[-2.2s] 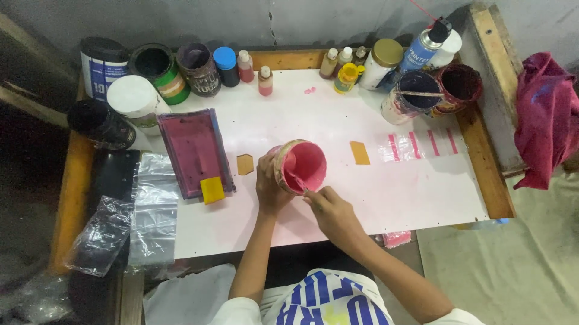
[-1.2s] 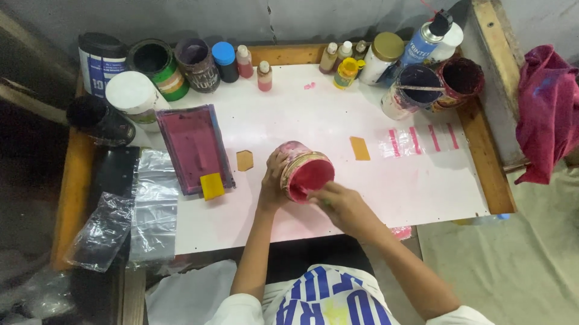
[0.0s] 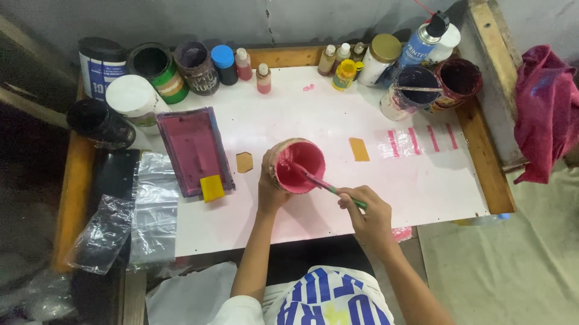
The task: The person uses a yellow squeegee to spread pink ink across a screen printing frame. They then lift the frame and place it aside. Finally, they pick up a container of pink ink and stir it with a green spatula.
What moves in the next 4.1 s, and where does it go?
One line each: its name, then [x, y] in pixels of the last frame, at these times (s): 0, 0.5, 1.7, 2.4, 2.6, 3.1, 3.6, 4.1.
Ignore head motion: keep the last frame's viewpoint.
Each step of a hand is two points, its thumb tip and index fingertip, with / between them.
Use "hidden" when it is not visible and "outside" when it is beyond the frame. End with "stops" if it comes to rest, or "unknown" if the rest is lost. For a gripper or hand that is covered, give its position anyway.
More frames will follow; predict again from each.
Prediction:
round container of pink ink: [297, 165] [305, 173] [300, 183] [300, 171] stops
green-handled spatula: [324, 185] [330, 156] [284, 195] [330, 169] [327, 163] [296, 182] [307, 189] [303, 197]
left hand: [312, 181]/[280, 148] [319, 194]/[291, 158] [311, 211]/[290, 166] [310, 182]/[282, 159] [308, 184]/[280, 164] [308, 196]/[283, 160] [307, 183]/[271, 152] [312, 184]/[283, 156]
right hand: [342, 194]/[337, 190] [336, 143]/[337, 150] [285, 202]/[278, 198] [338, 163]/[338, 165] [334, 157]/[333, 158] [296, 193]/[293, 191] [312, 209]/[302, 203] [309, 216]/[298, 214]

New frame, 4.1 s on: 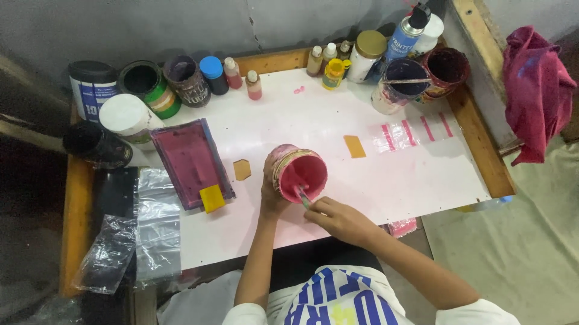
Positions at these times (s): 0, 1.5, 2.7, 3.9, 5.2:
green-handled spatula: [304, 199] [343, 181] [322, 194] [324, 188] [328, 176]
right hand: [312, 217]/[301, 216] [355, 183]/[350, 183] [328, 198]/[325, 195] [328, 202]/[324, 198] [357, 175]/[347, 175]

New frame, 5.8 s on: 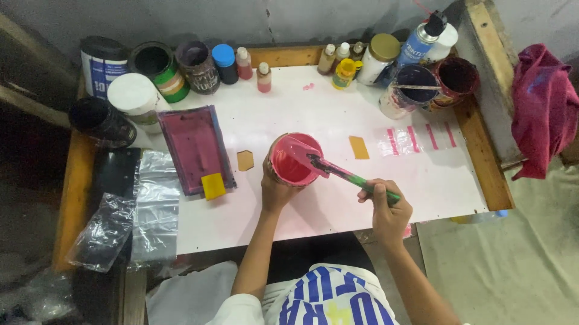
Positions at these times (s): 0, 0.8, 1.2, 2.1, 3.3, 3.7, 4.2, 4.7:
round container of pink ink: [295, 160] [297, 160] [303, 164] [308, 170] [306, 170] [303, 166] [300, 161] [299, 159]
green-handled spatula: [338, 172] [335, 178] [334, 178] [317, 192] [330, 178] [330, 177] [336, 175] [347, 170]
left hand: [317, 180]/[279, 148] [318, 176]/[283, 146] [320, 179]/[289, 148] [322, 179]/[296, 154] [319, 179]/[289, 153] [314, 175]/[287, 153] [318, 173]/[290, 151] [318, 179]/[282, 145]
right hand: [379, 184]/[367, 183] [369, 189]/[359, 188] [359, 190]/[353, 189] [318, 207]/[314, 205] [352, 178]/[342, 176] [360, 180]/[348, 179] [373, 180]/[361, 179] [389, 186]/[376, 183]

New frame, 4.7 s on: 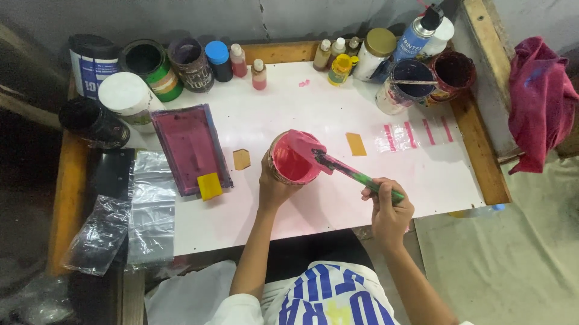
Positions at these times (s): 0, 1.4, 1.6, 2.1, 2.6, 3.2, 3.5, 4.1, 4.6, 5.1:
round container of pink ink: [296, 158] [296, 153] [300, 149] [300, 148] [298, 147] [304, 150] [305, 150] [309, 150] [304, 153] [300, 149]
green-handled spatula: [344, 169] [323, 169] [316, 170] [314, 166] [309, 158] [321, 160] [320, 160] [320, 165] [324, 160] [329, 162]
left hand: [315, 178]/[277, 144] [312, 160]/[279, 135] [319, 164]/[280, 126] [310, 164]/[280, 132] [311, 158]/[281, 133] [315, 161]/[289, 138] [315, 159]/[289, 136] [314, 160]/[293, 140] [312, 157]/[289, 141] [314, 159]/[288, 134]
right hand: [386, 184]/[374, 181] [340, 184]/[338, 185] [319, 183]/[316, 177] [313, 172]/[310, 167] [311, 176]/[308, 166] [333, 175]/[323, 167] [329, 176]/[321, 167] [320, 175]/[318, 171] [339, 154]/[334, 157] [358, 161]/[348, 160]

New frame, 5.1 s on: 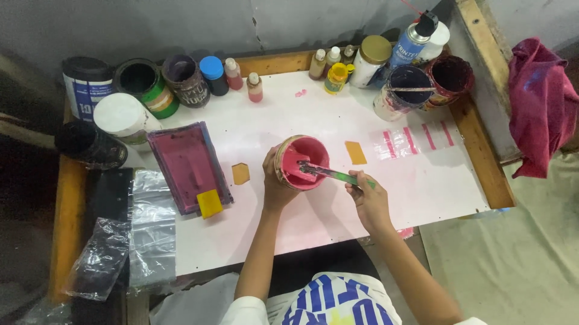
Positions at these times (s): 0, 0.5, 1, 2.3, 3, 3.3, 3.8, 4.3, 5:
round container of pink ink: [301, 162] [292, 155] [293, 156] [303, 175] [311, 182] [311, 185] [311, 184] [307, 177] [314, 184]
green-handled spatula: [331, 174] [339, 169] [335, 172] [321, 184] [322, 205] [320, 199] [325, 201] [313, 201] [319, 186]
left hand: [316, 171]/[288, 150] [311, 171]/[278, 140] [313, 168]/[283, 138] [327, 194]/[294, 153] [324, 193]/[296, 163] [328, 200]/[298, 163] [323, 196]/[292, 167] [326, 195]/[289, 157] [327, 192]/[298, 164]
right hand: [361, 172]/[350, 171] [379, 176]/[367, 174] [370, 182]/[360, 180] [324, 199]/[318, 193] [332, 223]/[324, 219] [327, 218]/[318, 217] [334, 217]/[323, 213] [333, 225]/[325, 224] [341, 204]/[326, 202]

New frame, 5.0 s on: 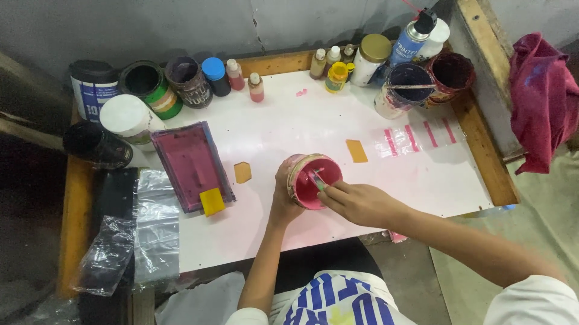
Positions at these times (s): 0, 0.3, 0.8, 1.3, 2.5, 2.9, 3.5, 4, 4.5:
round container of pink ink: [313, 181] [312, 179] [311, 180] [305, 174] [307, 175] [298, 168] [297, 168] [297, 168] [312, 179]
green-handled spatula: [318, 183] [321, 199] [331, 183] [341, 182] [332, 189] [337, 180] [340, 182] [339, 184] [340, 188]
left hand: [327, 189]/[296, 161] [330, 185]/[306, 160] [324, 180]/[303, 162] [321, 182]/[286, 161] [311, 178]/[291, 163] [322, 178]/[282, 154] [320, 183]/[279, 153] [320, 183]/[279, 153] [324, 183]/[296, 166]
right hand: [340, 201]/[325, 198] [330, 218]/[321, 213] [353, 175]/[344, 178] [379, 183]/[366, 183] [358, 187]/[345, 187] [377, 186]/[362, 185] [385, 198]/[368, 195] [378, 200]/[365, 198] [359, 197]/[353, 196]

